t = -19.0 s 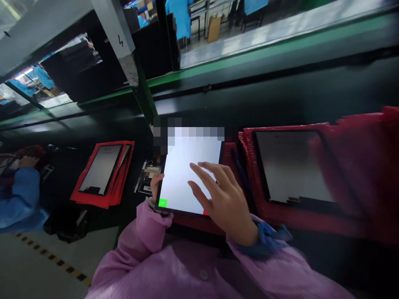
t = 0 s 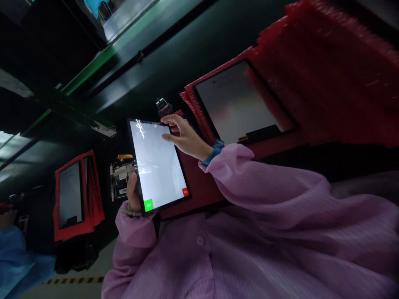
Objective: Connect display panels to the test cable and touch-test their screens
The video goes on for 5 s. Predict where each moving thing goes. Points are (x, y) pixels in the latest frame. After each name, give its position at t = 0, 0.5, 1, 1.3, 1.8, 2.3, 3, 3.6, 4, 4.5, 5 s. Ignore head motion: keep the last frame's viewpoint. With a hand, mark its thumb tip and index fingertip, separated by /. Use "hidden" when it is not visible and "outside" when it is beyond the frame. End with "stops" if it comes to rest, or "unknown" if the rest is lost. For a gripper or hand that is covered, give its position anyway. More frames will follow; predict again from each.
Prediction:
black-framed display panel: (158, 164) (168, 170) (173, 167) (174, 167) (171, 167) (171, 165) (195, 146) (176, 157) (173, 159) stops
curved black flex cable: hidden hidden (153, 173) (153, 173) (153, 173) (153, 173) (153, 173) (153, 173) (151, 177) (147, 167) (148, 168)
orange test ribbon cable: (125, 156) (125, 156) (125, 156) (125, 156) (125, 156) (125, 156) (125, 156) (125, 156) (125, 156) (130, 162) (134, 168)
right hand: (161, 137)/(159, 123) (159, 178)/(136, 156) (160, 174)/(146, 152) (164, 181)/(150, 153) (171, 178)/(153, 154) (162, 172)/(150, 152) (207, 142)/(208, 136) (188, 153)/(184, 144) (157, 168)/(162, 157) (149, 169)/(149, 170) (147, 169)/(149, 171)

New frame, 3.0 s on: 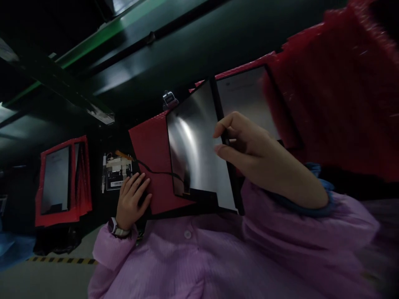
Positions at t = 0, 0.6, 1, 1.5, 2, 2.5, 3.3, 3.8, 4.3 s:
black-framed display panel: (201, 149) (175, 156) (171, 158) stops
curved black flex cable: (157, 172) (157, 172) (148, 175) (145, 163) (146, 164) (148, 163) (151, 161) (152, 160) (161, 161)
orange test ribbon cable: (124, 155) (124, 155) (124, 155) (129, 155) (133, 161) hidden hidden hidden (116, 161)
left hand: (149, 194)/(150, 179) (146, 190)/(146, 175) (119, 169)/(125, 162) (132, 156)/(132, 156) (133, 164)/(139, 159) (138, 162)/(139, 165) (138, 162)/(140, 165) (138, 161)/(139, 165) (107, 153)/(90, 140)
right hand: (215, 148)/(219, 142) (189, 154)/(185, 144) (154, 166)/(161, 154) (145, 165)/(145, 165) (143, 165)/(145, 167) (143, 164)/(143, 167) (143, 162)/(144, 165) (141, 162)/(143, 165) (172, 121)/(170, 121)

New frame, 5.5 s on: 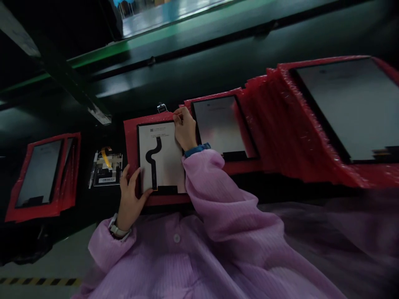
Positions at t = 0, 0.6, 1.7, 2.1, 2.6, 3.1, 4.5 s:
left hand: (151, 188)/(140, 168) (150, 188)/(147, 176) (152, 189)/(154, 189) (152, 189)/(155, 188) (152, 190)/(155, 185) (150, 190)/(155, 186) (111, 155)/(116, 152)
right hand: (176, 115)/(173, 117) (168, 132)/(163, 118) (153, 142)/(149, 141) (153, 143)/(149, 139) (154, 143)/(149, 139) (153, 143)/(148, 138) (151, 130)/(152, 132)

